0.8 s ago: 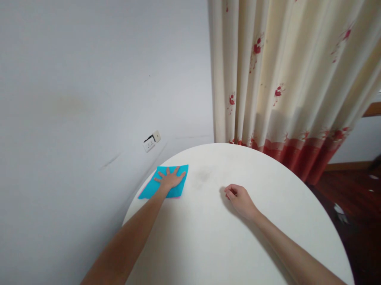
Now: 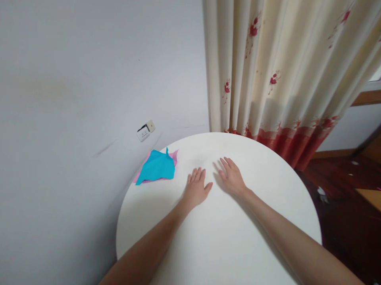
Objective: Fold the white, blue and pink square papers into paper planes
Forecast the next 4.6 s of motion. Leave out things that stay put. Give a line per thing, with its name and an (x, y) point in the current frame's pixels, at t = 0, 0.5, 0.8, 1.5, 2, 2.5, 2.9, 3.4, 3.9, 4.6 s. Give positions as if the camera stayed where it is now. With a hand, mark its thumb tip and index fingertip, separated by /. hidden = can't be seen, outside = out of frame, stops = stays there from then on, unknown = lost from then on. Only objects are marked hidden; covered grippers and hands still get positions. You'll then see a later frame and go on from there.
blue square paper: (157, 166) (157, 166) (155, 168) (173, 169) (202, 182) (197, 182) (206, 183) stops
pink square paper: (173, 158) (173, 158) (172, 158) (188, 156) (181, 174) (186, 167) (181, 169) (167, 167) (160, 164) (156, 163)
left hand: (211, 182)/(206, 170) (194, 171)/(195, 164) (184, 169)/(180, 163) (202, 182)/(195, 168) (202, 176)/(206, 174) (183, 171)/(186, 173) (169, 169)/(172, 164) (155, 169)/(155, 162) (182, 173)/(178, 165) (171, 173)/(168, 163)
right hand: (221, 171)/(220, 160) (218, 179)/(217, 170) (219, 180)/(217, 171) (219, 179)/(217, 171) (227, 166)/(223, 166) (215, 180)/(216, 179) (222, 173)/(221, 175) stops

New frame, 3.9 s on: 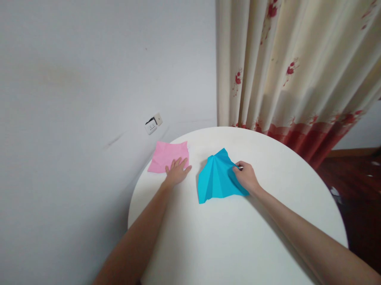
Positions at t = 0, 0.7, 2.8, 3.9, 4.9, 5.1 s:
blue square paper: (220, 177) (219, 177) (226, 187) (221, 191) stops
left hand: (190, 166)/(187, 159) (180, 166)/(176, 156) unknown
right hand: (234, 168)/(233, 169) (234, 168)/(232, 169) (216, 179)/(206, 168) (218, 178)/(216, 166) (223, 173)/(226, 162) (223, 173)/(226, 162)

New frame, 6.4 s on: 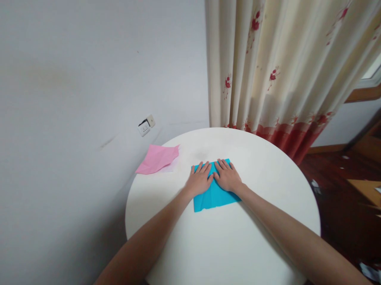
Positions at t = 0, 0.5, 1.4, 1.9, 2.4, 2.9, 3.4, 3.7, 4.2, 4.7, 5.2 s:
blue square paper: (215, 187) (215, 187) (215, 187) (216, 187) (217, 186) (218, 186) (219, 185) (228, 184) (229, 183) (216, 192) (215, 196)
left hand: (213, 176)/(212, 165) (214, 176)/(213, 165) (214, 175)/(213, 166) (212, 175)/(212, 165) (215, 178)/(213, 166) (217, 181)/(216, 167) (213, 178)/(211, 166) (214, 178)/(215, 169) (216, 180)/(218, 171) (200, 163)/(204, 165) (207, 173)/(215, 168)

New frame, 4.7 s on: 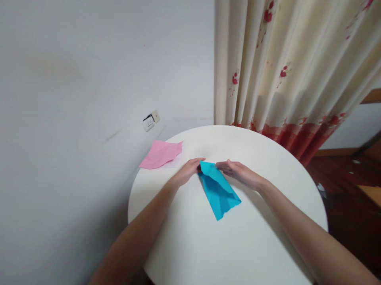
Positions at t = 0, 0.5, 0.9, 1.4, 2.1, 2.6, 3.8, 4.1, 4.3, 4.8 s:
blue square paper: (218, 190) (217, 195) (216, 194) (216, 192) (221, 190) (224, 186) (218, 171) stops
left hand: (203, 160)/(207, 162) (210, 171)/(218, 166) (213, 173)/(217, 167) (214, 178)/(217, 165) (215, 177)/(216, 166) (218, 178)/(219, 167) (216, 175)/(216, 165) stops
right hand: (227, 160)/(215, 166) (212, 198)/(209, 178) (213, 196)/(212, 177) (218, 177)/(215, 166) (218, 173)/(220, 164) (223, 170)/(220, 160) (217, 172)/(217, 163) (228, 166)/(235, 158) (232, 161)/(240, 153) (218, 173)/(216, 162)

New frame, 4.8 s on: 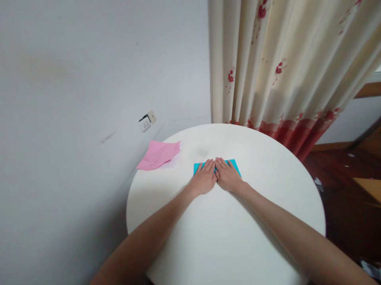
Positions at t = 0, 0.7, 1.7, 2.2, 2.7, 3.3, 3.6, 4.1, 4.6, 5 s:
blue square paper: (217, 170) (216, 171) (218, 171) (215, 170) (217, 170) (215, 170) (213, 170) (213, 169) (216, 184) (207, 187)
left hand: (215, 175)/(215, 163) (211, 170)/(197, 161) (216, 175)/(211, 162) (215, 175)/(212, 162) (216, 175)/(209, 162) (217, 176)/(213, 163) (206, 173)/(198, 162) (203, 168)/(202, 161) stops
right hand: (216, 171)/(215, 161) (216, 171)/(215, 161) (228, 163)/(232, 153) (217, 170)/(215, 161) (226, 167)/(231, 158) (217, 170)/(215, 161) (216, 170)/(216, 160) (222, 169)/(226, 164) (218, 177)/(223, 176) (211, 178)/(213, 180)

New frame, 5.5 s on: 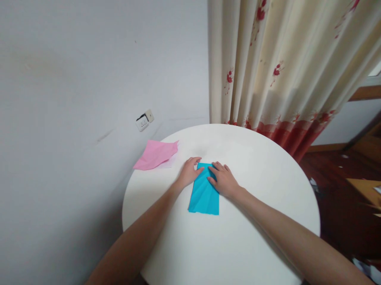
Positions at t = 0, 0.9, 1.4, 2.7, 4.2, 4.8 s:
blue square paper: (205, 188) (206, 187) (207, 186) (222, 190) (212, 190) (212, 188)
left hand: (202, 168)/(202, 158) (201, 167)/(200, 161) (201, 163)/(198, 168) (218, 186)/(223, 174) (215, 180)/(217, 168) (214, 178)/(215, 167)
right hand: (209, 177)/(208, 167) (211, 179)/(209, 166) (215, 172)/(215, 177) (226, 157)/(225, 163) (229, 164)/(226, 160) (224, 164)/(222, 154)

